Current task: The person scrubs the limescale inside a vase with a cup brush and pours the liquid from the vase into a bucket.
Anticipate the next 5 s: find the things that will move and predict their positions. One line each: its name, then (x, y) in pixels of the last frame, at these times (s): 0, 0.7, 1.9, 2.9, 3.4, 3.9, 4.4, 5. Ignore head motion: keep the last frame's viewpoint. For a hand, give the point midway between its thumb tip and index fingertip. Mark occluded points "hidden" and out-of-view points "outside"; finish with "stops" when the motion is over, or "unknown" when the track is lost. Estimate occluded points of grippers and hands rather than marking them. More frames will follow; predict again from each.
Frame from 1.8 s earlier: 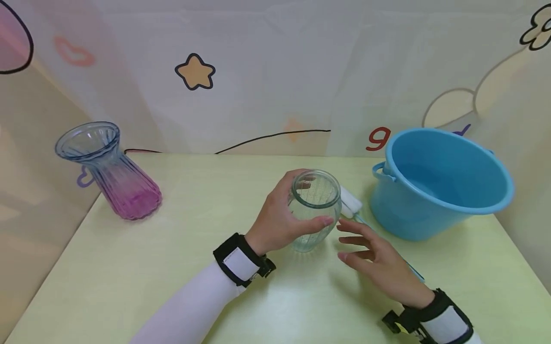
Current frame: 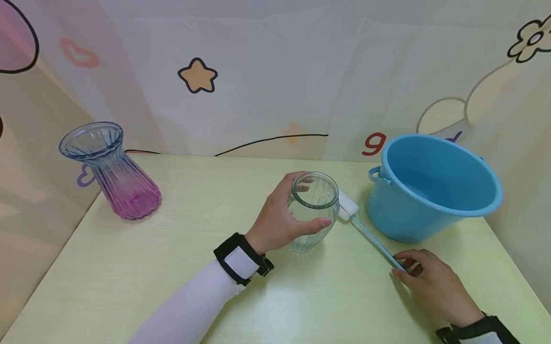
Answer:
light blue cup brush with white sponge head: (372, 238) (371, 238) (377, 228) (399, 212) (384, 204) (369, 196) (354, 187) (351, 167)
right hand: (388, 259) (388, 257) (421, 218) (492, 227) unknown

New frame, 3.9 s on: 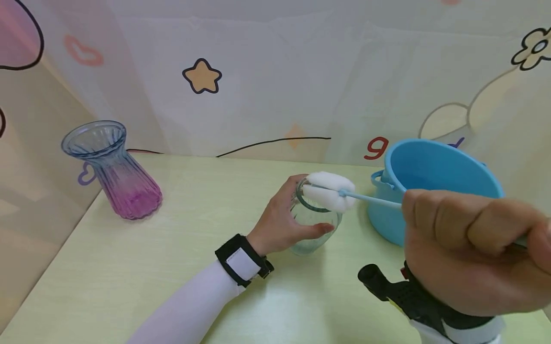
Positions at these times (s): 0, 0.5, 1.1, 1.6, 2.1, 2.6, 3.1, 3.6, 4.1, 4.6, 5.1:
light blue cup brush with white sponge head: (393, 210) (381, 206) (377, 198) (352, 185) (346, 187) (342, 189) (342, 189) (323, 199) (320, 201) (337, 191) (354, 186)

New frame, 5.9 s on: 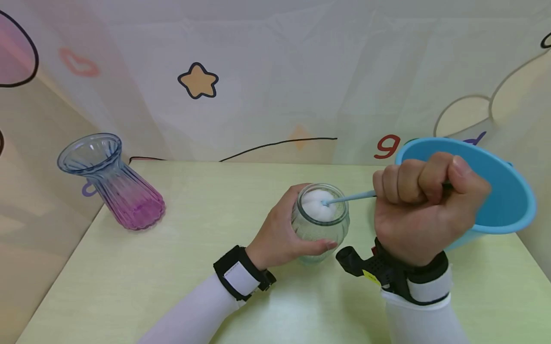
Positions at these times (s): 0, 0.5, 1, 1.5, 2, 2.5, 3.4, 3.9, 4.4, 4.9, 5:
light blue cup brush with white sponge head: (367, 194) (359, 197) (340, 201) (334, 204) (330, 204) (353, 198) (357, 193) (351, 193) (341, 198) (332, 204) (332, 204)
right hand: (434, 183) (413, 186) (382, 181) (361, 176) (350, 173) (391, 177) (397, 179) (376, 169) (358, 170) (340, 178) (340, 175)

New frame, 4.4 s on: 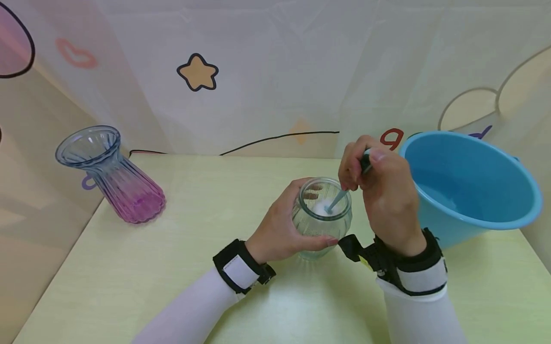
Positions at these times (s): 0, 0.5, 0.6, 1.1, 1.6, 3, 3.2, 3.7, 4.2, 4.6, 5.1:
light blue cup brush with white sponge head: (342, 193) (333, 200) (333, 200) (345, 192) (356, 195) (343, 203) (343, 203) (323, 214) (327, 207) (334, 204) (352, 192)
right hand: (360, 165) (342, 173) (342, 170) (349, 149) (381, 155) (352, 161) (352, 160) (315, 177) (328, 167) (355, 162) (405, 146)

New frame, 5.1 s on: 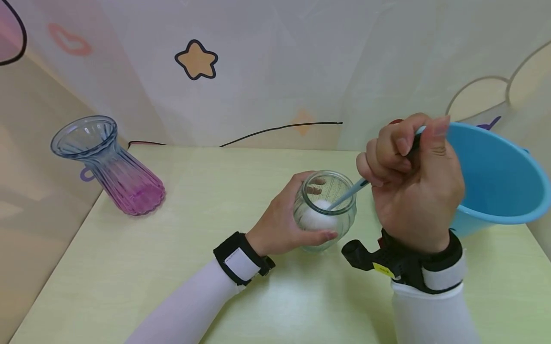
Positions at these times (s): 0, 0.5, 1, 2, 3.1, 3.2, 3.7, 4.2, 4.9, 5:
light blue cup brush with white sponge head: (357, 186) (348, 191) (336, 199) (321, 203) (328, 193) (334, 188) (370, 174) (328, 191) (314, 202) (314, 201)
right hand: (415, 139) (397, 144) (379, 156) (332, 157) (350, 150) (365, 146) (442, 135) (364, 150) (323, 167) (327, 164)

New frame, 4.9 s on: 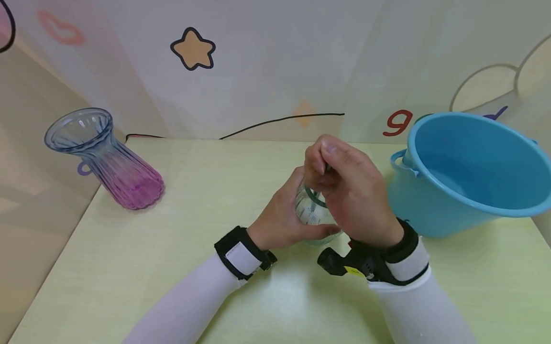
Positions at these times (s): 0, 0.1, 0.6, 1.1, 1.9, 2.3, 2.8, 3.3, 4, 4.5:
light blue cup brush with white sponge head: (315, 197) (316, 196) (343, 178) (373, 166) (320, 194) (320, 192) (343, 181) (364, 172) (322, 196) (320, 200)
right hand: (324, 161) (329, 158) (391, 143) (447, 134) (336, 155) (337, 155) (390, 143) (424, 137) (333, 159) (326, 164)

